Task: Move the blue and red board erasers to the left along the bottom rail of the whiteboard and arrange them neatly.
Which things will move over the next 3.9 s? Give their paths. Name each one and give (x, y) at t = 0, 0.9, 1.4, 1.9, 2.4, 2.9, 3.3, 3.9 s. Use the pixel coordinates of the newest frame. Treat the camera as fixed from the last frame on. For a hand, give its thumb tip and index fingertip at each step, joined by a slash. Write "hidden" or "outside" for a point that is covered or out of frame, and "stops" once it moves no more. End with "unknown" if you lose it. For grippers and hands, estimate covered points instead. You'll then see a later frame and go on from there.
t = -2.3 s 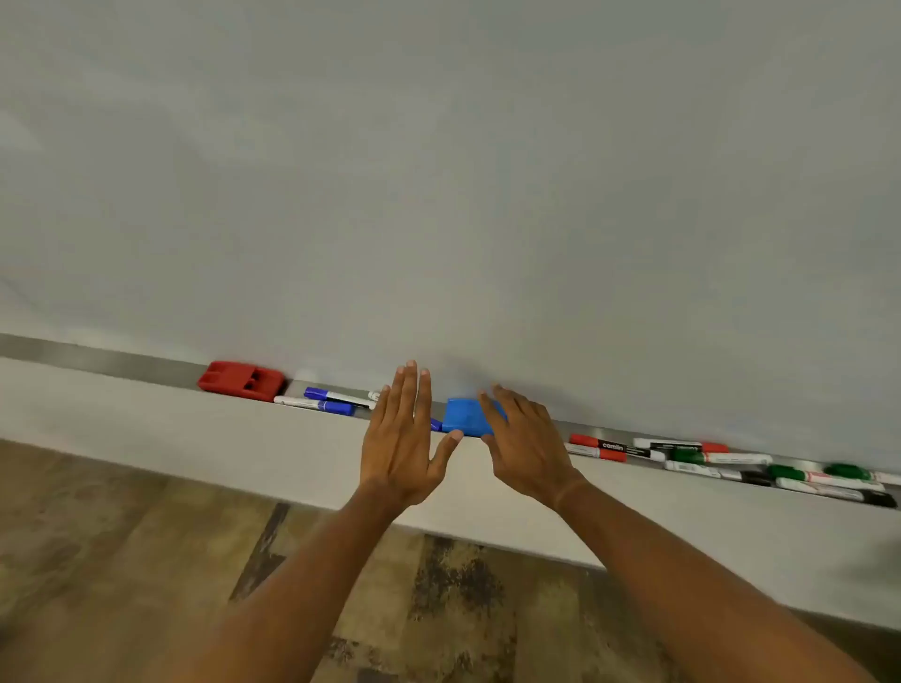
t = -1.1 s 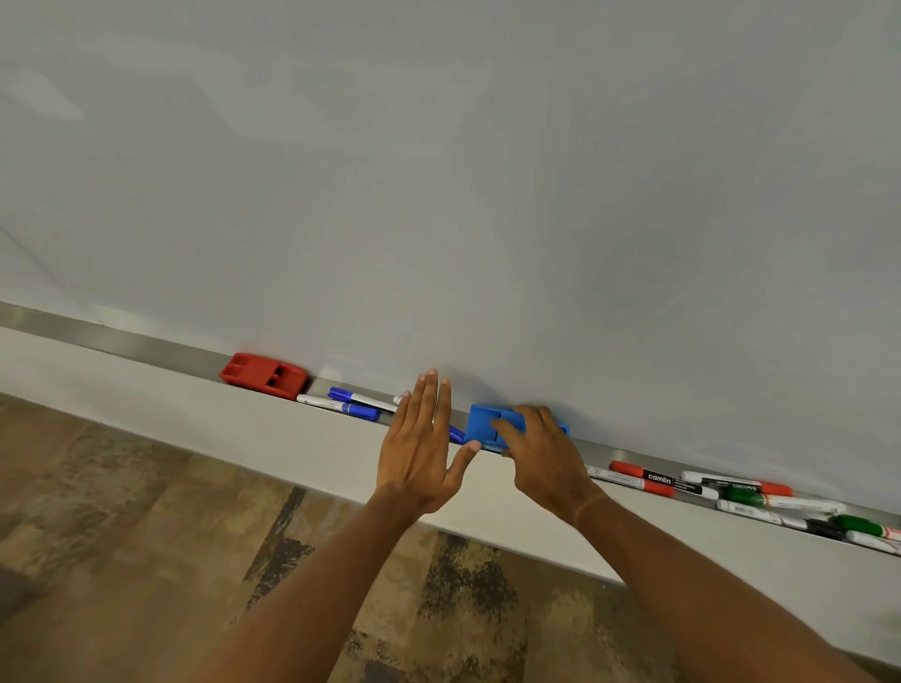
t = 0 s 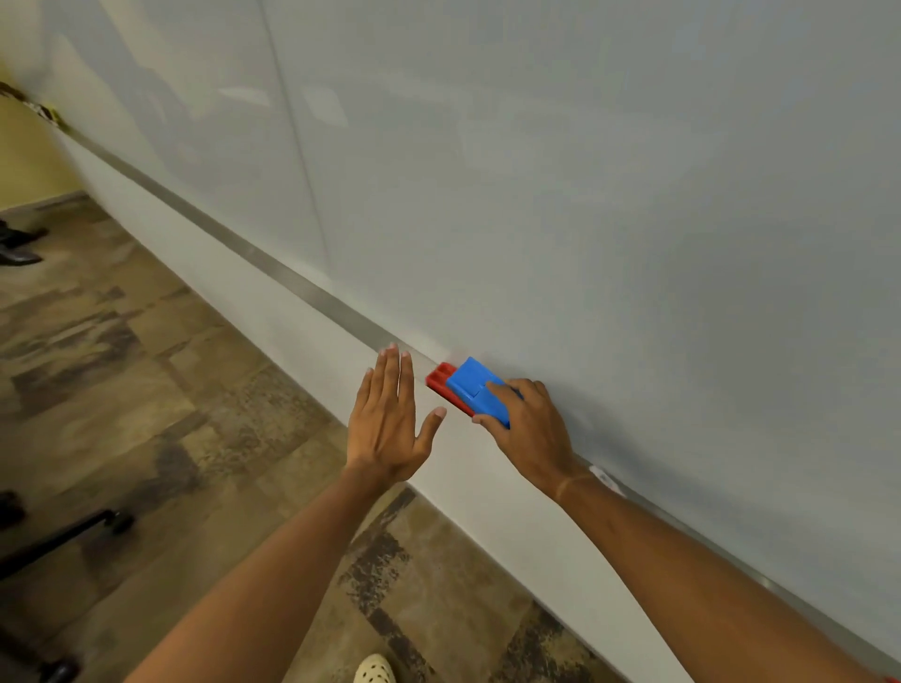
blue board eraser: (486, 390) (343, 304) (334, 306) (335, 308) (345, 316) stops
red board eraser: (448, 384) (448, 384) (448, 384) (448, 384) (448, 384) (458, 390) (458, 392) (429, 364)
left hand: (440, 405)/(400, 352) (321, 321)/(297, 293) (328, 338)/(311, 315) (329, 335)/(311, 313) (352, 355)/(335, 325) (395, 375)/(381, 338) (406, 379)/(392, 338) (393, 368)/(375, 330)
right hand: (476, 416)/(492, 384) (335, 313)/(348, 300) (327, 317)/(338, 310) (334, 326)/(338, 313) (366, 341)/(376, 325) (424, 391)/(439, 370) (440, 413)/(441, 388) (414, 377)/(415, 356)

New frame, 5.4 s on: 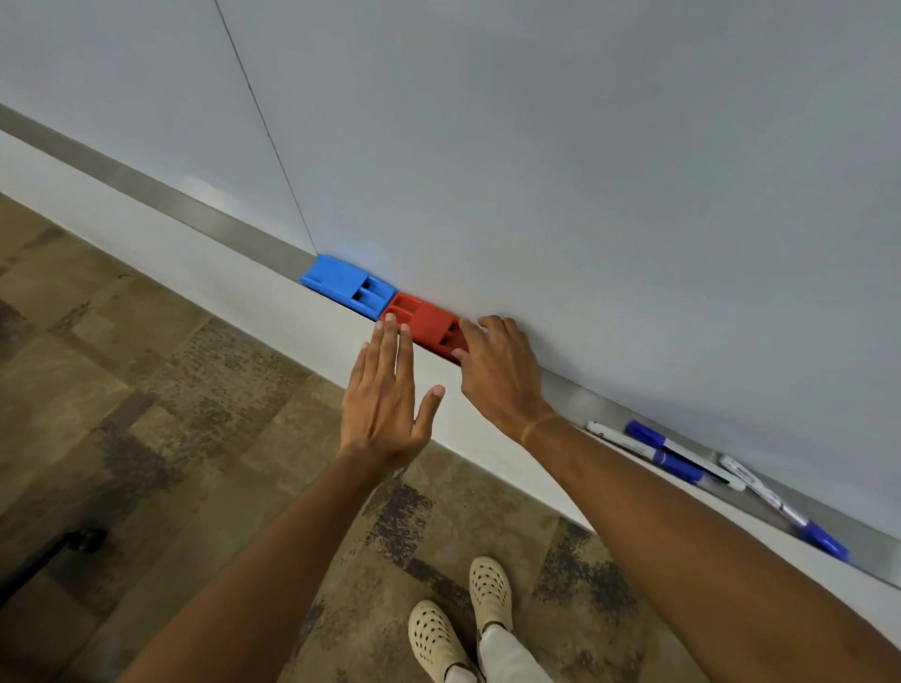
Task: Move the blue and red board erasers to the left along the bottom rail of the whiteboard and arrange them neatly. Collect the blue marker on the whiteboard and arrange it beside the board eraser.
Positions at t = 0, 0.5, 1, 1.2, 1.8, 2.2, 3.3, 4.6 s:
blue-capped marker with black label: (684, 455) (684, 455) (634, 431) (642, 436) (655, 427) (609, 460) (612, 479) (561, 469)
blue-capped white marker: (783, 507) (783, 507) (783, 507) (783, 507) (783, 507) (783, 507) (700, 480) (583, 467)
left hand: (438, 381)/(400, 325) (535, 424)/(509, 355) (625, 463)/(590, 390) (632, 468)/(597, 394) (659, 434)/(613, 384) (640, 404)/(650, 402) (659, 424)/(676, 436) (602, 420)/(626, 425)
right hand: (462, 354)/(468, 331) (573, 421)/(582, 397) (665, 464)/(651, 449) (683, 468)/(667, 446) (688, 446)/(670, 431) (648, 450)/(631, 433) (748, 513)/(711, 481) (683, 481)/(678, 466)

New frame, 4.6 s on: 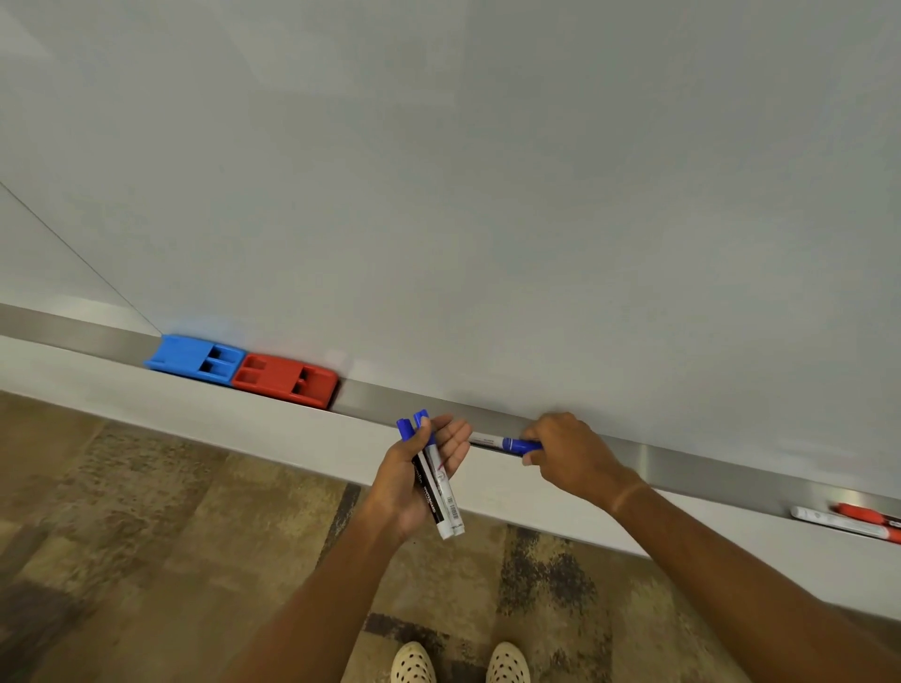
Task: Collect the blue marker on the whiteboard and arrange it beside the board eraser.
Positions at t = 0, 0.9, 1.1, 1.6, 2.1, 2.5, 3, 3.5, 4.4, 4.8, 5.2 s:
blue-capped marker with black label: (425, 479) (426, 470) (422, 480) (362, 476) (344, 471) (337, 470) (321, 482) (329, 479) stops
blue-capped white marker: (439, 472) (443, 462) (436, 472) (376, 466) (356, 462) (354, 461) (338, 471) (346, 468) (379, 396) (378, 405) (372, 404)
blue-capped white marker: (500, 444) (467, 443) (448, 460) (378, 454) (351, 449) (351, 424) (371, 415) stops
left hand: (433, 425)/(456, 423) (432, 410)/(456, 408) (432, 419)/(454, 418) (367, 433)/(370, 415) (340, 430)/(344, 414) (330, 425)/(336, 413) (312, 439)/(319, 427) (320, 436)/(330, 421) (309, 435)/(322, 421) (310, 438)/(320, 424) (317, 434)/(328, 419)
right hand: (524, 458)/(521, 446) (457, 403)/(456, 382) (429, 409)/(434, 396) (380, 447)/(386, 444) (349, 456)/(348, 442) (356, 433)/(356, 421) (373, 418)/(377, 412) (347, 430)/(346, 426) (384, 404)/(384, 400) (385, 409)/(384, 402) (366, 409)/(367, 407)

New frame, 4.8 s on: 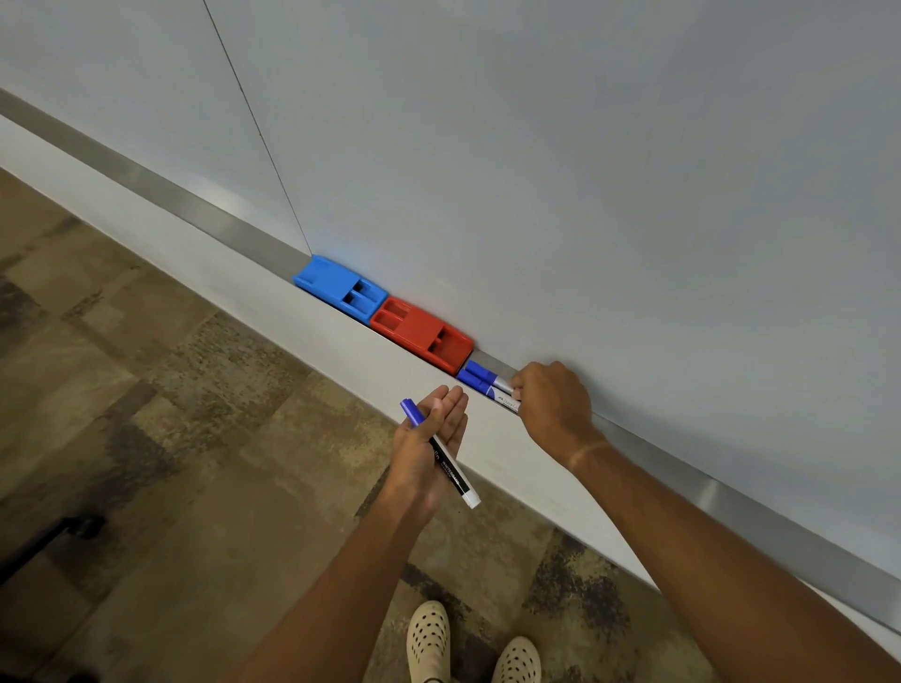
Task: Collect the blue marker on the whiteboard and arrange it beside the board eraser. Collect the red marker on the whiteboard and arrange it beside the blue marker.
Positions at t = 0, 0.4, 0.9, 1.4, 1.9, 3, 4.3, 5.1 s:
blue-capped marker with black label: (441, 453) (448, 452) (478, 411) (512, 376) (507, 376) (523, 385) stops
left hand: (442, 405)/(451, 392) (451, 404)/(462, 390) (467, 391)/(465, 377) (471, 422)/(442, 375) (472, 427)/(445, 378) (557, 430)/(541, 344) outside outside
right hand: (520, 397)/(519, 389) (506, 393)/(507, 391) (483, 427)/(479, 411) (528, 397)/(523, 387) (506, 412)/(519, 383) (562, 429)/(622, 367) outside outside

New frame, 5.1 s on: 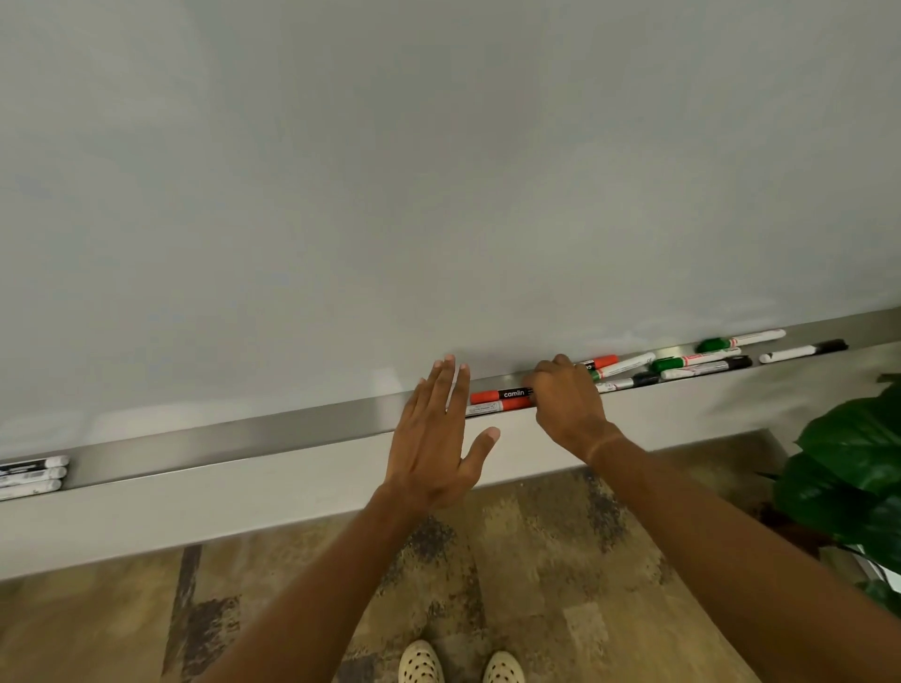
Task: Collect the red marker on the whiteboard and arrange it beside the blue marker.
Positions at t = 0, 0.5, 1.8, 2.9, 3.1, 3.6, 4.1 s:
red-capped marker with black label: (512, 393) (516, 377) (405, 436) (467, 453) (468, 454) (461, 453) (463, 445)
red-capped white marker: (493, 407) (493, 407) (484, 400) (474, 440) (475, 441) (468, 442) (466, 432)
red-capped marker with black label: (590, 366) (590, 366) (590, 366) (590, 366) (589, 364) (552, 368) (494, 377)
left hand: (495, 427)/(463, 362) (478, 396)/(447, 370) (414, 396)/(423, 388) (492, 414)/(505, 408) (492, 418)/(504, 411) (481, 417)/(494, 410) (477, 403)/(493, 397)
right hand: (535, 400)/(529, 387) (529, 390)/(521, 380) (518, 401)/(506, 393) (513, 372)/(507, 369) (554, 385)/(542, 375) (541, 378)/(522, 366) (520, 383)/(531, 379)

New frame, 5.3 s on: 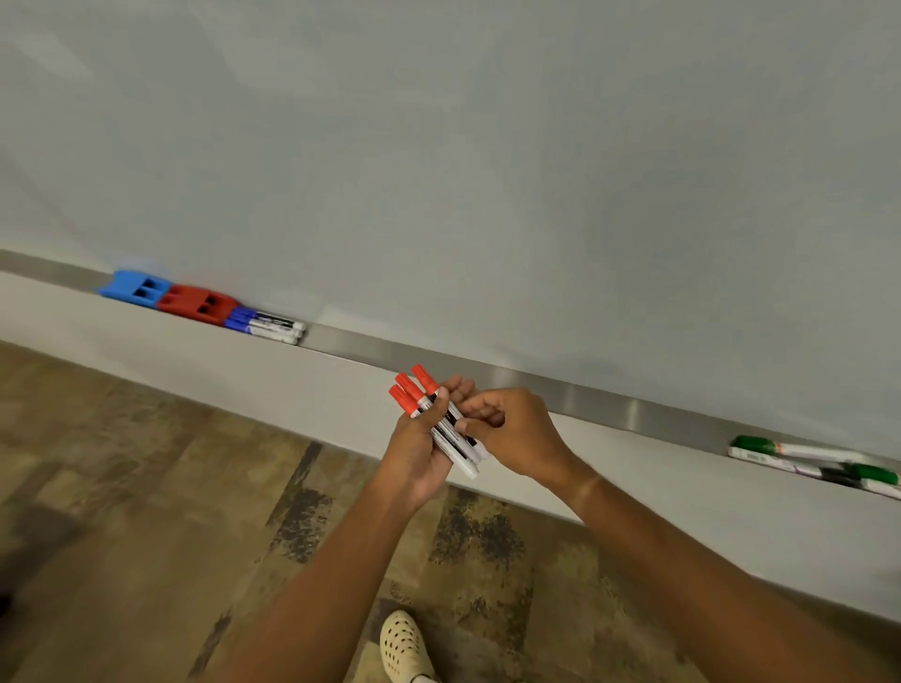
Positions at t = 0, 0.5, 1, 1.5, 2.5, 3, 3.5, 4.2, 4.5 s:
red-capped marker with black label: (434, 432) (323, 401) (279, 405) (276, 396) (283, 387) (282, 392) (277, 376) (321, 323) (322, 330)
red-capped white marker: (439, 420) (331, 389) (283, 396) (280, 388) (316, 332) stops
red-capped marker with black label: (450, 410) (334, 378) (323, 342) (323, 349) (307, 341) stops
left hand: (451, 392)/(463, 386) (332, 366)/(348, 356) (286, 375)/(295, 363) (281, 367)/(291, 356) (280, 355)/(297, 350) (280, 361)/(296, 355) (280, 345)/(297, 342) (293, 357)/(277, 339) (293, 363)/(273, 340)
right hand: (458, 425)/(455, 412) (338, 391)/(341, 377) (341, 347)/(344, 355) (341, 354)/(345, 358) (323, 335)/(326, 332) (336, 341)/(340, 340) (279, 375)/(275, 368) (335, 336)/(333, 330) (333, 343)/(334, 334)

